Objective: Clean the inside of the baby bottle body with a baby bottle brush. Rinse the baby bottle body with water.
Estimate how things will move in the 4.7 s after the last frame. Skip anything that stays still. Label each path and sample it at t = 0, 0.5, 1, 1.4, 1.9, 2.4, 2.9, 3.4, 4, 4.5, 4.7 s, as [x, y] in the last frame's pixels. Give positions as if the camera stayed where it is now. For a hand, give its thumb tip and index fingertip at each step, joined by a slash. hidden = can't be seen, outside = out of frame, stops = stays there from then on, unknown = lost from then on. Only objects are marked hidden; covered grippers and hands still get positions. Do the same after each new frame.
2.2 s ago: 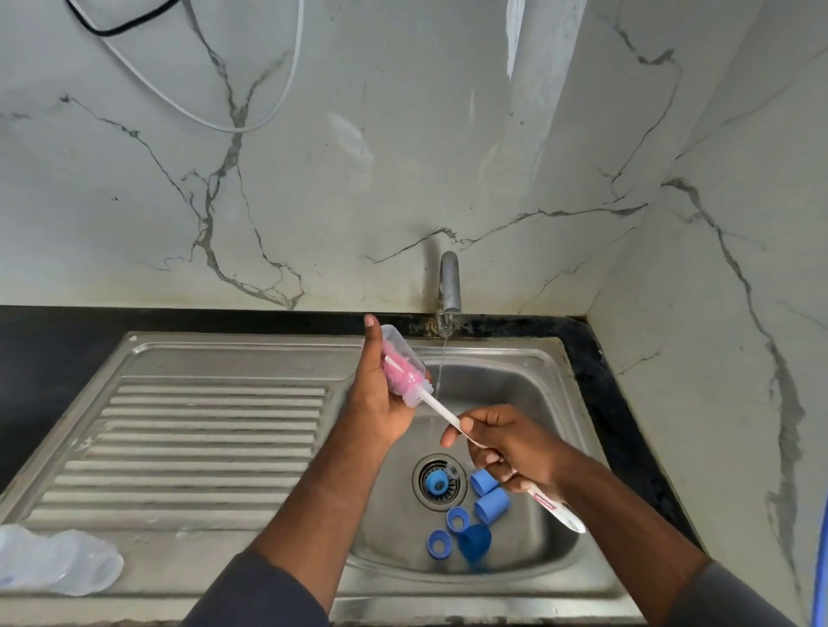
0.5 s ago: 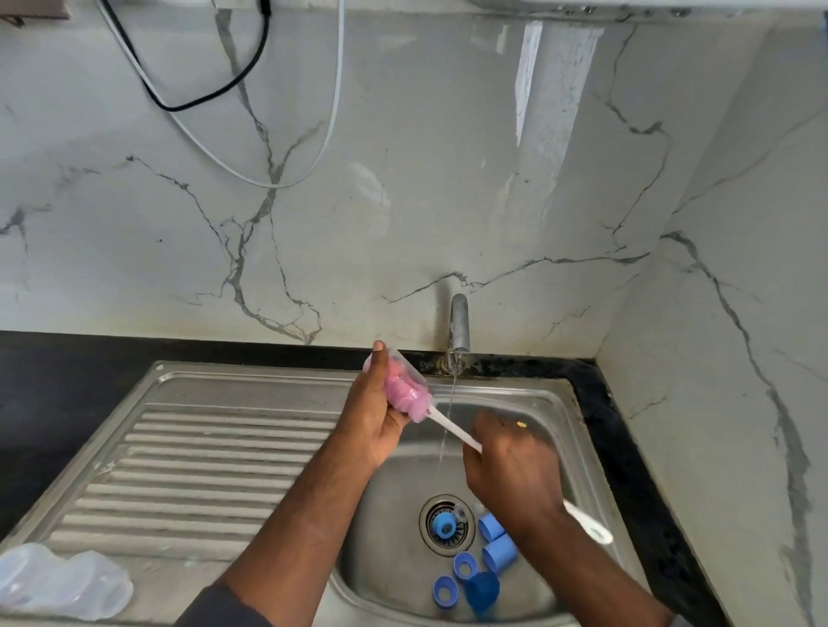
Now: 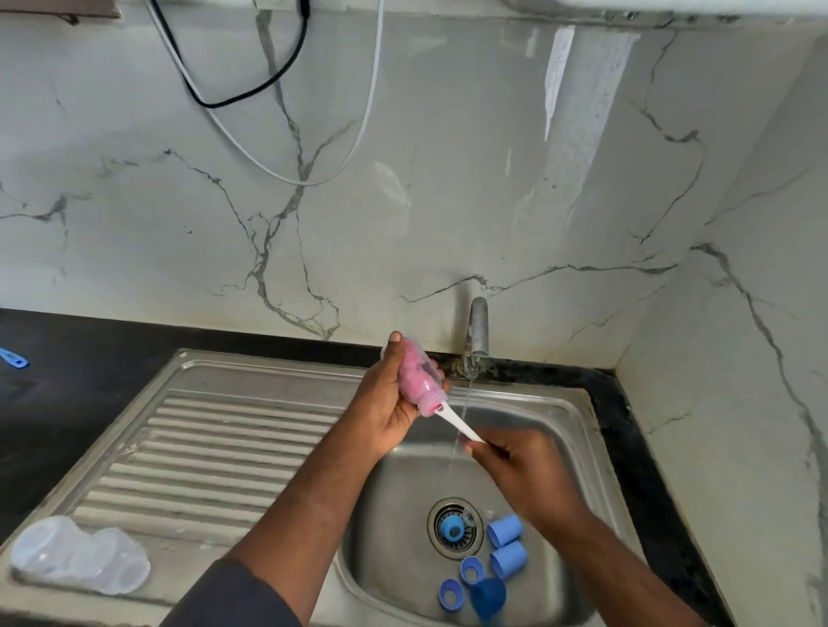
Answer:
clear baby bottle body: [417, 375] [386, 374] [399, 427] [499, 481] [564, 524] [494, 481] [458, 418] [465, 424] [463, 426] [469, 425] [472, 415]
pink sponge bottle brush with white handle: [471, 434] [492, 452] [514, 485] [573, 522] [670, 541] [689, 566] stops
left hand: [403, 336]/[427, 356] [373, 342]/[384, 361] [397, 405]/[400, 412] [498, 456]/[508, 476] [569, 501]/[571, 521] [491, 455]/[498, 479] [449, 394]/[457, 403] [464, 393]/[468, 405] [457, 393]/[453, 402] [464, 391]/[470, 406] [464, 386]/[469, 394]
right hand: [470, 442]/[471, 447] [486, 457]/[498, 459] [512, 494]/[508, 491] [571, 524]/[575, 535] [687, 548]/[683, 550] [552, 496]/[547, 477] [459, 397]/[462, 397] [473, 413]/[459, 407] [463, 412]/[460, 407] [472, 413]/[464, 407] [459, 408]/[460, 401]

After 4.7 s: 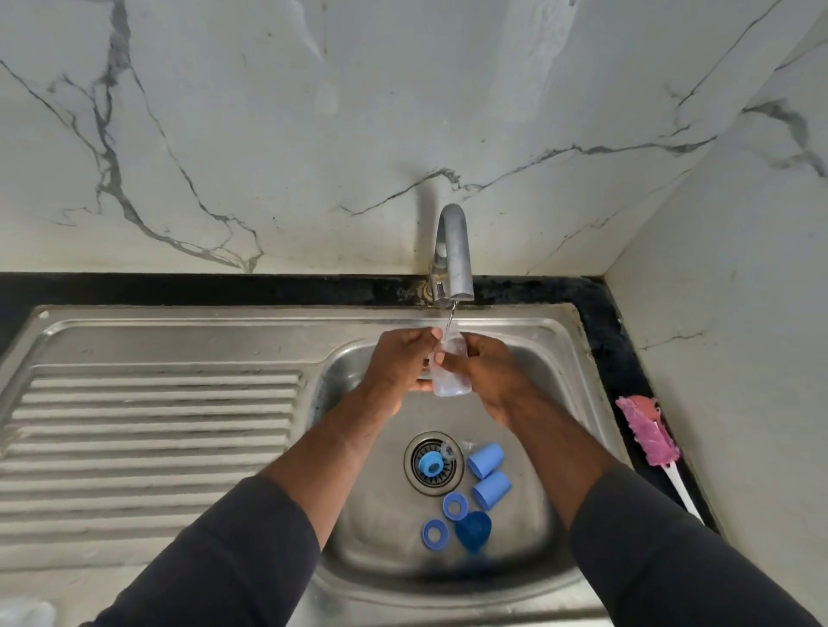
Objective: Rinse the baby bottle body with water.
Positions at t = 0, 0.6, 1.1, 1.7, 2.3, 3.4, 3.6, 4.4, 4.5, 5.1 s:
clear baby bottle body: [450, 363] [444, 353] [435, 376] [438, 376] [433, 355] [438, 347] [432, 365] [433, 362] [430, 359] [441, 366]
left hand: [438, 329]/[444, 336] [444, 346]/[445, 337] [444, 368]/[429, 356] [428, 377]/[431, 352] [402, 354]/[414, 340] [377, 378]/[384, 358] [380, 381]/[387, 360] [393, 364]/[391, 355] [403, 352]/[409, 357] [448, 389]/[441, 339]
right hand: [433, 357]/[433, 345] [427, 335]/[428, 340] [439, 371]/[430, 356] [427, 384]/[434, 353] [426, 356]/[442, 327] [426, 356]/[447, 332] [422, 375]/[436, 348] [432, 383]/[438, 348] [436, 381]/[440, 343] [460, 373]/[447, 376]

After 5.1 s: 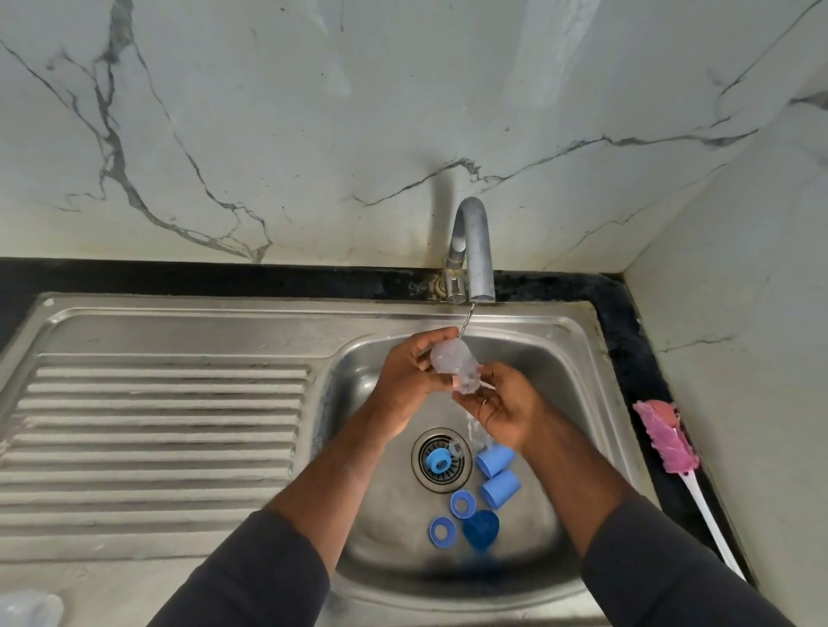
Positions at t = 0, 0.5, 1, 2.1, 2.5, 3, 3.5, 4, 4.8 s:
clear baby bottle body: [455, 363] [443, 374] [453, 342] [441, 367] [444, 360] [434, 379] [429, 405] [408, 452] [100, 600]
left hand: [463, 388]/[456, 336] [443, 396]/[434, 355] [404, 399]/[409, 374] [395, 386]/[396, 366] [412, 346]/[427, 357] [453, 392]/[427, 366] [446, 423]/[422, 381] [407, 500]/[388, 443] outside
right hand: [475, 371]/[461, 373] [453, 363]/[449, 364] [444, 363]/[457, 324] [433, 372]/[447, 337] [446, 376]/[465, 341] [455, 388]/[443, 386] [459, 434]/[447, 406] [408, 493]/[419, 445] outside

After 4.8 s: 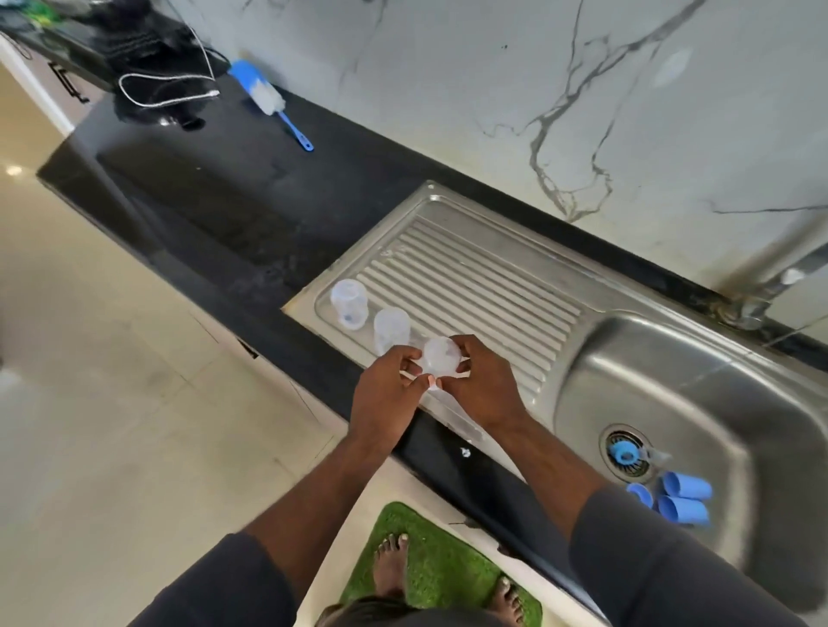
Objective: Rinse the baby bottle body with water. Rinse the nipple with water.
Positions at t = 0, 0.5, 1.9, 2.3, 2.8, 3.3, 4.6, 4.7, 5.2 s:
clear baby bottle body: [440, 358] [428, 374] stops
clear silicone nipple: [660, 456] [660, 456] [660, 456] [648, 454] [708, 449] [716, 459] [703, 462] [696, 466] [677, 451]
left hand: [431, 377]/[422, 357] [440, 400]/[440, 403] [637, 434]/[632, 437] [633, 435]/[623, 435] [633, 425]/[629, 428] [617, 421]/[629, 429] [626, 453]/[630, 445] [623, 446]/[627, 440] [622, 432]/[631, 428]
right hand: [433, 379]/[443, 350] [456, 388]/[463, 343] [712, 467]/[698, 459] [669, 454]/[663, 451] [722, 455]/[726, 448] [721, 471]/[720, 458] [703, 453]/[712, 468] [697, 455]/[707, 470] [692, 448]/[684, 449]

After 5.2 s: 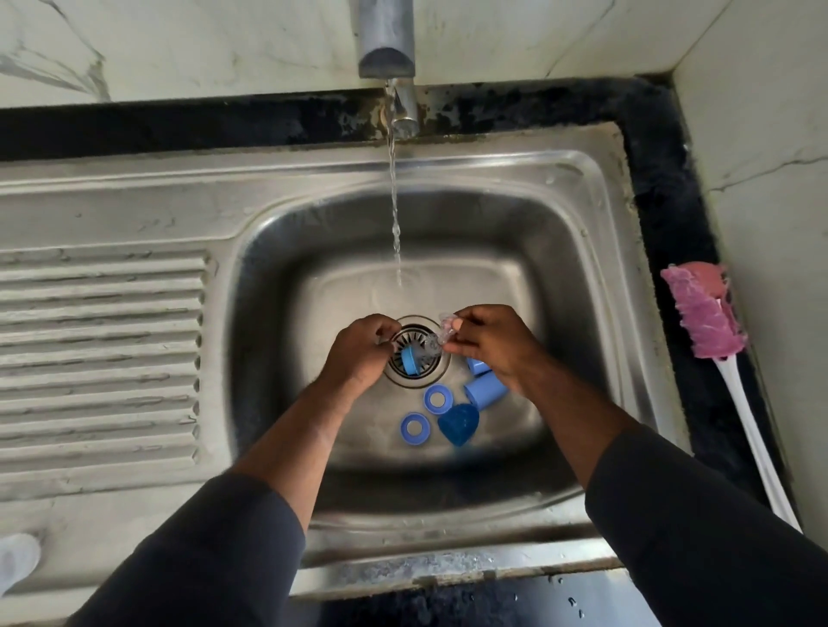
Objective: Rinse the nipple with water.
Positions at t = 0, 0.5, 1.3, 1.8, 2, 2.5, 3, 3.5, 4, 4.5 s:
clear silicone nipple: [446, 328] [421, 320] [398, 254] [393, 235] [400, 233] [398, 232] [392, 237] [393, 243] [392, 251] [493, 350]
left hand: [388, 344]/[398, 328] [414, 314]/[416, 309] [390, 256]/[390, 239] [396, 239]/[404, 227] [395, 246]/[408, 227] [390, 232]/[407, 249] [394, 237]/[397, 219] [401, 225]/[394, 224] [399, 255]/[399, 270] [492, 355]/[496, 353]
right hand: [451, 324]/[445, 330] [435, 324]/[435, 315] [404, 259]/[407, 242] [385, 239]/[384, 245] [400, 249]/[391, 239] [397, 244]/[394, 235] [389, 229]/[395, 234] [402, 233]/[411, 220] [426, 258]/[411, 248] [603, 342]/[588, 320]

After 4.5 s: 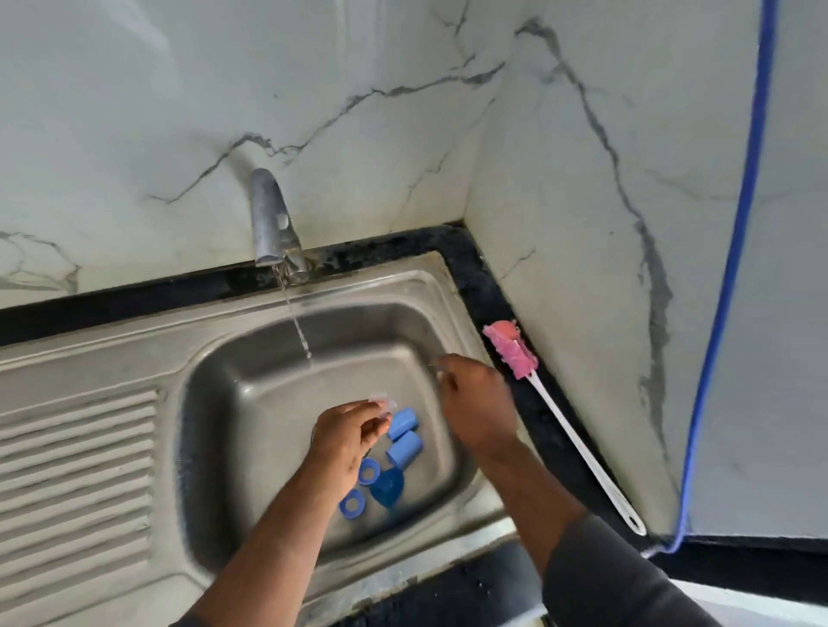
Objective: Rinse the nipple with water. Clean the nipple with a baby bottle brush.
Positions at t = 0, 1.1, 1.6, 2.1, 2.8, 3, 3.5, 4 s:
pink sponge bottle brush with white handle: [551, 403] [393, 420] [331, 434] [323, 445] [310, 432] [312, 433] [354, 424] [352, 401]
clear silicone nipple: [382, 402] [297, 402] [228, 403] [183, 403] [188, 381] [192, 391] [247, 381] [242, 376]
left hand: [383, 407]/[387, 406] [300, 404]/[308, 410] [233, 411]/[244, 417] [184, 404]/[189, 403] [202, 386]/[201, 399] [205, 389]/[200, 409] [239, 386]/[256, 393] [252, 371]/[265, 385]
right hand: [446, 378]/[436, 367] [387, 435]/[383, 439] [315, 454]/[321, 467] [299, 460]/[310, 468] [292, 436]/[294, 455] [294, 438]/[298, 455] [340, 435]/[348, 452] [333, 411]/[348, 418]

